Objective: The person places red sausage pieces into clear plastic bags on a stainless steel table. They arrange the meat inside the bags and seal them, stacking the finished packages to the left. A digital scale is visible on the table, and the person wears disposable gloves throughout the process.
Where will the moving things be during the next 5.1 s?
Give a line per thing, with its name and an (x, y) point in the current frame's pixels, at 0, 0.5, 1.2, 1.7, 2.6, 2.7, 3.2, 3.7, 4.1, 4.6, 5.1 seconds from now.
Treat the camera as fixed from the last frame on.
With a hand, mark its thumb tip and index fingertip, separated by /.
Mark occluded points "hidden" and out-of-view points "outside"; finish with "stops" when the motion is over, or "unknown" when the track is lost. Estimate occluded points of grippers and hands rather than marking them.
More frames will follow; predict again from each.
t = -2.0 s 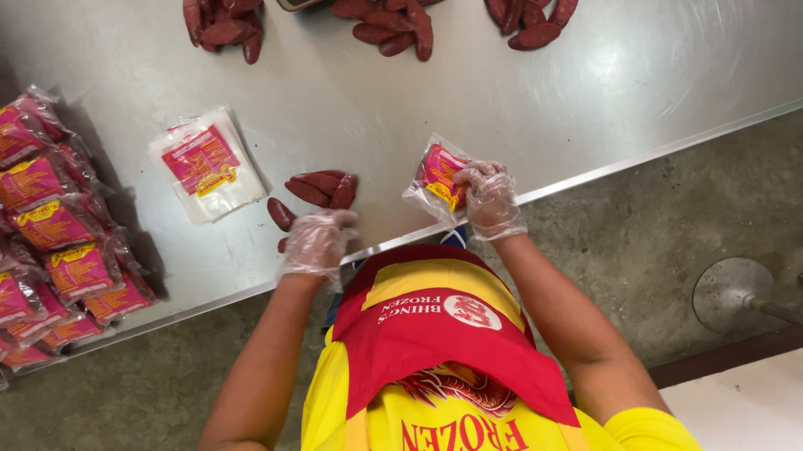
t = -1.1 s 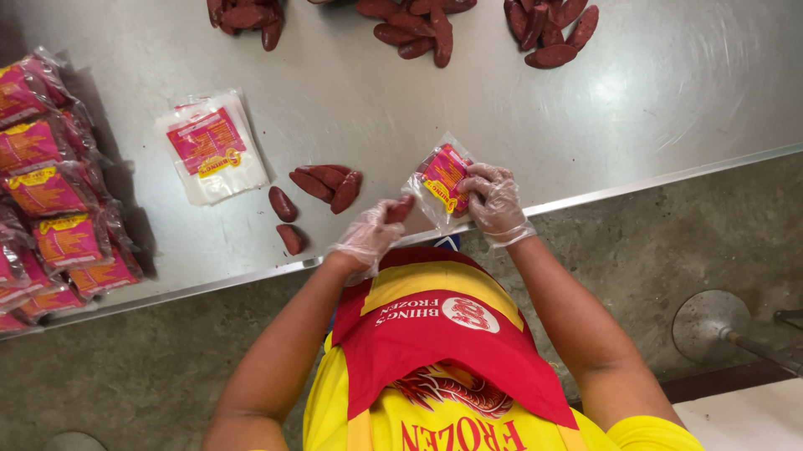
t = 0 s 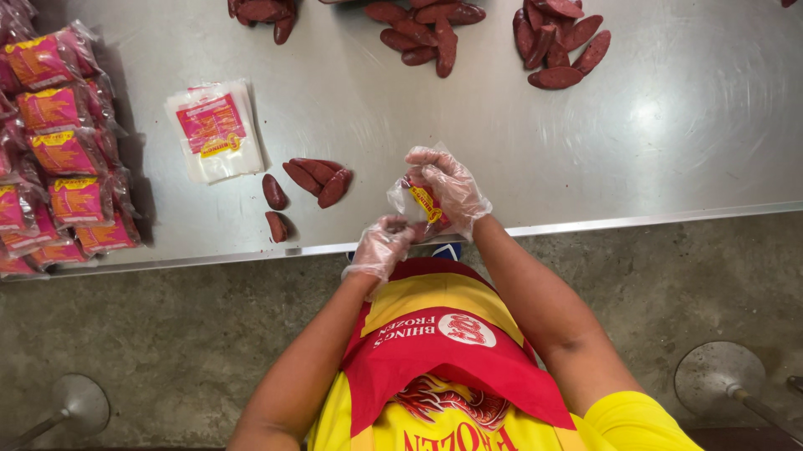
clear bag with pink and yellow label: (420, 197) (427, 190) (442, 181) (449, 181) (436, 196) (438, 198) (448, 196) (449, 190) (444, 191) stops
red sausage piece: (335, 188) (335, 188) (335, 188) (335, 188) (357, 197) (362, 202) (414, 227) hidden hidden hidden hidden
short red sausage piece: (276, 225) (276, 225) (276, 225) (276, 225) (276, 225) (276, 225) (276, 225) (276, 225) (276, 225) (290, 231) (388, 232)
left hand: (410, 232)/(410, 226) (399, 230)/(398, 218) (418, 224)/(416, 222) (436, 203)/(435, 189) (337, 216)/(346, 186) (350, 219)/(349, 208) (401, 233)/(410, 230) (425, 211)/(436, 214) (431, 216)/(439, 221) (295, 249)/(292, 236) (389, 238)/(373, 236)
right hand: (428, 168)/(418, 154) (436, 166)/(418, 153) (412, 195)/(402, 162) (418, 188)/(405, 158) (396, 228)/(400, 197) (409, 226)/(418, 198) (432, 221)/(434, 205) (423, 223)/(423, 204) (428, 221)/(427, 204) (418, 222)/(427, 194) (418, 220)/(414, 198)

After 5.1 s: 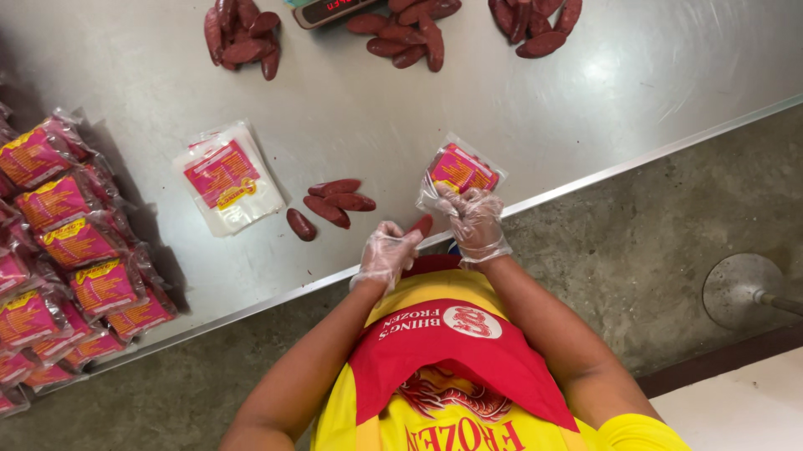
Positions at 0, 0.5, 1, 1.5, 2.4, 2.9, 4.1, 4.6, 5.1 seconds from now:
dark red sausage piece: (301, 224) (301, 224) (306, 223) (322, 228) hidden hidden hidden hidden hidden
red sausage piece: (351, 202) (351, 202) (351, 202) (351, 202) (351, 202) (375, 204) (453, 219) hidden hidden
red sausage piece: (326, 212) (326, 212) (326, 212) (326, 212) (326, 212) (326, 212) (326, 212) (338, 219) (433, 220)
left hand: (422, 232)/(405, 235) (436, 200)/(438, 192) (329, 229)/(297, 212) (330, 239)/(322, 229) (460, 211)/(458, 217) (374, 210)/(381, 192) (458, 202)/(457, 208) (335, 228)/(340, 209) (431, 229)/(435, 219)
right hand: (447, 209)/(439, 188) (440, 211)/(435, 189) (464, 210)/(450, 181) (466, 218)/(479, 182) (470, 217)/(468, 196) (468, 219)/(465, 198) (470, 212)/(467, 193) (464, 216)/(475, 185) (463, 208)/(470, 182)

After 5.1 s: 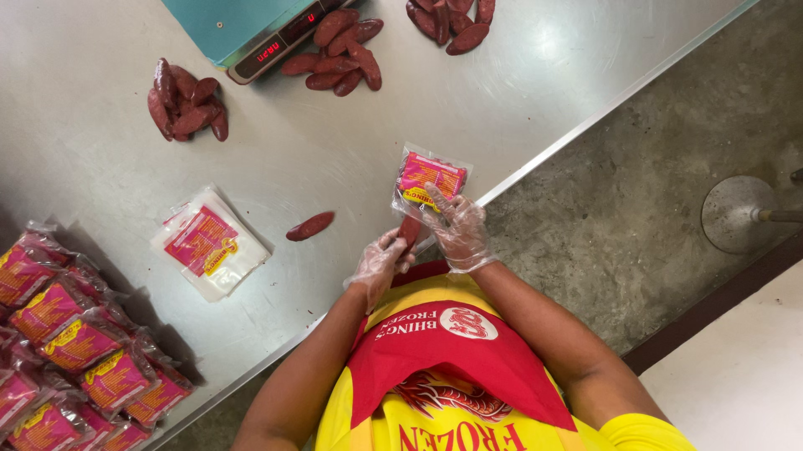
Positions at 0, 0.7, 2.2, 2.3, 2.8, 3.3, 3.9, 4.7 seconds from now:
clear bag with pink and yellow label: (429, 183) (432, 184) (438, 184) (440, 182) (440, 184) (445, 194) (437, 212) (404, 280)
left hand: (405, 240)/(409, 230) (417, 202)/(424, 208) (438, 222)/(437, 209) (427, 212)/(430, 218) (409, 198)/(403, 185) (412, 192)/(416, 179) (446, 189)/(441, 209) (415, 233)/(430, 228)
right hand: (425, 214)/(424, 187) (423, 219)/(416, 202) (434, 223)/(429, 205) (432, 223)/(430, 199) (449, 224)/(445, 186) (465, 195)/(462, 171) (486, 164)/(480, 159) (410, 212)/(394, 252)

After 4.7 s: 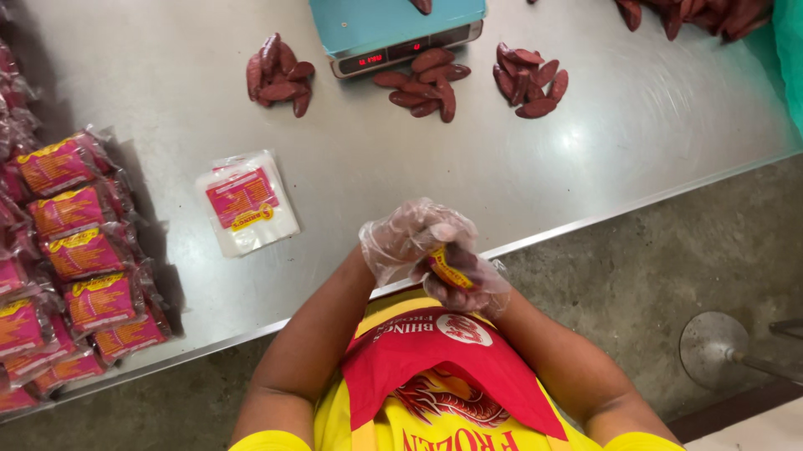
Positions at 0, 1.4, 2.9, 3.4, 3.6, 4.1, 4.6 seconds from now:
clear bag with pink and yellow label: (449, 267) (423, 228) (122, 259) (109, 271) stops
bunch of red sausage pieces: (280, 76) (280, 76) (280, 76) (280, 76) (280, 76) (310, 75) (369, 206)
left hand: (456, 235)/(465, 237) (411, 203)/(402, 214) (130, 274)/(105, 264) (139, 218)/(134, 204) (248, 121)/(246, 110) (328, 81)/(324, 67) (361, 207)/(352, 189)
right hand: (448, 220)/(414, 254) (446, 214)/(443, 203) (314, 262)/(315, 251) (425, 226)/(422, 211) (419, 221)/(426, 197) (424, 209)/(424, 191) (433, 220)/(431, 204)

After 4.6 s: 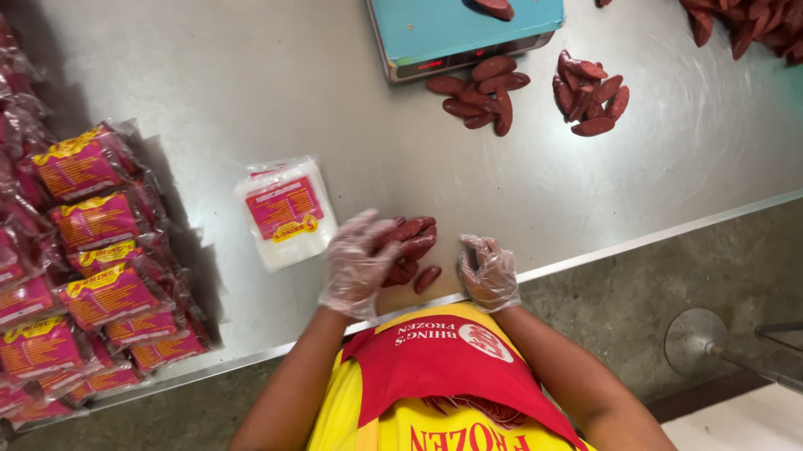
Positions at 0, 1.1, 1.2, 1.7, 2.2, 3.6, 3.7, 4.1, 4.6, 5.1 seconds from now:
clear bag with pink and yellow label: (287, 213) (255, 248) (246, 251) (355, 269) (464, 249) (483, 240) (484, 240) (480, 242) (479, 243) (461, 234)
bunch of red sausage pieces: (406, 248) (382, 259) stops
red sausage piece: hidden hidden hidden hidden hidden hidden hidden (358, 286) (456, 296) (441, 273)
left hand: (397, 246)/(389, 226) (276, 277)/(277, 270) (282, 283)/(284, 271) (334, 262)/(338, 250) (445, 252)/(461, 242) (361, 289)/(369, 267) (361, 286)/(364, 266) (363, 292)/(357, 283) (466, 310)/(440, 311) (448, 289)/(426, 279)
right hand: (463, 257)/(464, 241) (279, 306)/(262, 258) (283, 303)/(255, 276) (381, 279)/(365, 262) (478, 241)/(465, 229) (476, 250)/(471, 247) (480, 259)/(469, 252) (463, 258)/(470, 249) (455, 258)/(465, 249) (459, 263)/(444, 242)

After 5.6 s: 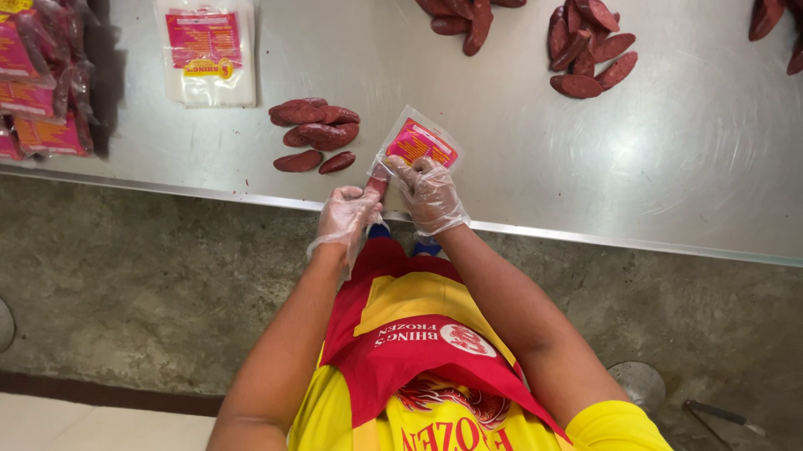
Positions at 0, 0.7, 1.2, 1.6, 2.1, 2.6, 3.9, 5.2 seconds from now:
clear bag with pink and yellow label: (415, 153) (432, 148) (428, 162) (428, 158) (427, 162) (424, 155) (414, 154) (403, 154)
red sausage piece: (299, 162) (299, 162) (299, 162) (299, 162) (299, 162) (299, 162) (389, 207) hidden
left hand: (374, 197)/(362, 195) (403, 166)/(391, 165) (391, 171)/(388, 174) (400, 169)/(402, 158) (396, 184)/(399, 171) (374, 178)/(372, 169) (395, 192)/(387, 193) (333, 170)/(327, 134)
right hand: (404, 182)/(390, 158) (411, 184)/(402, 162) (419, 180)/(411, 154) (414, 183)/(408, 166) (411, 191)/(406, 161) (422, 189)/(409, 156) (404, 194)/(396, 164) (409, 186)/(401, 147)

